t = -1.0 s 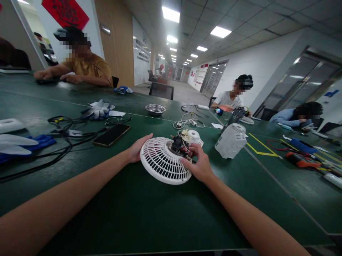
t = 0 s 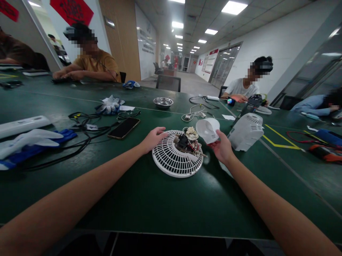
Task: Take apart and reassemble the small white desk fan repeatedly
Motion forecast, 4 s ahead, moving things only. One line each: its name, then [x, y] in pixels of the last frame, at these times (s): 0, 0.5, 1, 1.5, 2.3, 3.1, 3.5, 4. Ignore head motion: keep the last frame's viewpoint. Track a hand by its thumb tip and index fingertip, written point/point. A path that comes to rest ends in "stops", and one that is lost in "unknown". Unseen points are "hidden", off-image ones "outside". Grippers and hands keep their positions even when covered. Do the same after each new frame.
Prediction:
white round fan grille with motor: [178, 153] [178, 157] [175, 162] [175, 162] [175, 162] [183, 157] stops
white vented motor cover: [208, 131] [189, 138] [188, 142] stops
left hand: [168, 133]/[167, 128] [178, 150]/[181, 131] [179, 154]/[180, 138] [178, 155]/[180, 140] [180, 155]/[180, 139] [181, 162]/[181, 124] [182, 160]/[184, 126] [184, 160]/[185, 128]
right hand: [215, 130]/[214, 129] [192, 151]/[200, 130] [193, 154]/[196, 131] [193, 154]/[196, 131] [190, 154]/[195, 129] [192, 160]/[195, 132] [195, 162]/[195, 131] [195, 161]/[194, 132]

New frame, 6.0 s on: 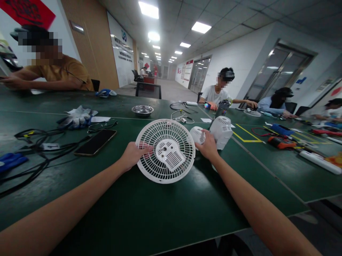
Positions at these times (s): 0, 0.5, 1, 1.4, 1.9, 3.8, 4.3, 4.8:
stack of white motor covers: [221, 132] [221, 132] [223, 128] [207, 129] [220, 128] [218, 133] stops
right hand: [195, 143]/[200, 131] [217, 133]/[229, 124] [215, 133]/[228, 132] [203, 133]/[215, 128] [216, 132]/[229, 128] [189, 140]/[189, 138] unknown

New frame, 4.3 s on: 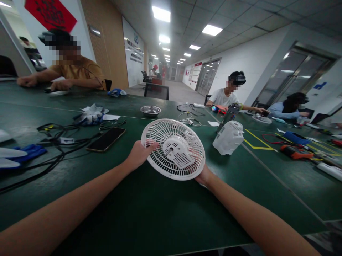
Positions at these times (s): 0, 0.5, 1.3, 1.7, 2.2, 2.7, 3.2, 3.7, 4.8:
white round fan grille with motor: [173, 149] [173, 155] [167, 161] [167, 161] [167, 164] [164, 172] [164, 173] [164, 173] [170, 167]
white vented motor cover: [189, 138] [190, 139] [191, 140] [189, 137] [177, 148] [175, 151] [174, 151] [174, 153] [173, 155]

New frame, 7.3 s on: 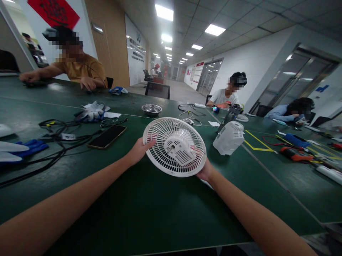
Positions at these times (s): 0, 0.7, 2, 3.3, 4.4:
white vented motor cover: [192, 140] [206, 136] [208, 142] hidden hidden
stack of white motor covers: [229, 138] [229, 138] [239, 129] [230, 134] [228, 138]
left hand: [156, 139]/[159, 137] [161, 145]/[160, 145] stops

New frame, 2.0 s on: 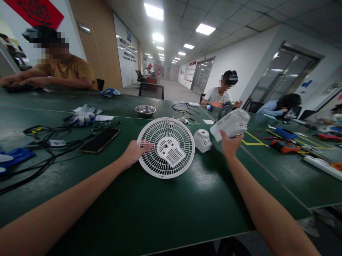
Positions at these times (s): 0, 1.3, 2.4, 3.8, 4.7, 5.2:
white round fan grille with motor: [166, 148] [166, 148] [167, 148] [172, 140] [162, 159] [162, 159]
stack of white motor covers: [230, 125] [223, 131] [219, 135] stops
left hand: [153, 146]/[153, 145] [153, 145]/[153, 146] [153, 146]/[153, 146] [140, 132]/[148, 142] [150, 141]/[151, 146] [150, 141]/[151, 146]
right hand: [220, 131]/[235, 131] [223, 131]/[236, 129] [188, 147]/[195, 139] [188, 142]/[189, 131] [189, 146]/[194, 130] [197, 136]/[193, 137]

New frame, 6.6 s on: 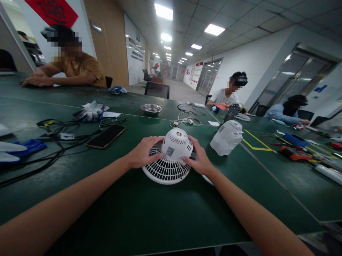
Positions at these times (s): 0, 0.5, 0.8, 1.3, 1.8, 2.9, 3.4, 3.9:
white round fan grille with motor: [166, 162] [164, 171] [164, 172] [164, 171] [167, 165] [169, 166] [168, 164] [168, 158]
white vented motor cover with label: [177, 146] [175, 150] [175, 149] [175, 149] [177, 151] [174, 153] [176, 149] [179, 143]
left hand: [165, 156]/[168, 140] [167, 163]/[167, 150] [167, 162]/[168, 150] [168, 162]/[167, 150] [164, 152]/[167, 136] [169, 172]/[172, 135] [170, 163]/[171, 135] [154, 139]/[155, 137]
right hand: [182, 158]/[187, 136] [178, 164]/[183, 138] [178, 162]/[183, 138] [178, 162]/[182, 138] [183, 163]/[188, 136] [182, 172]/[182, 142] [179, 164]/[185, 136] [181, 160]/[189, 135]

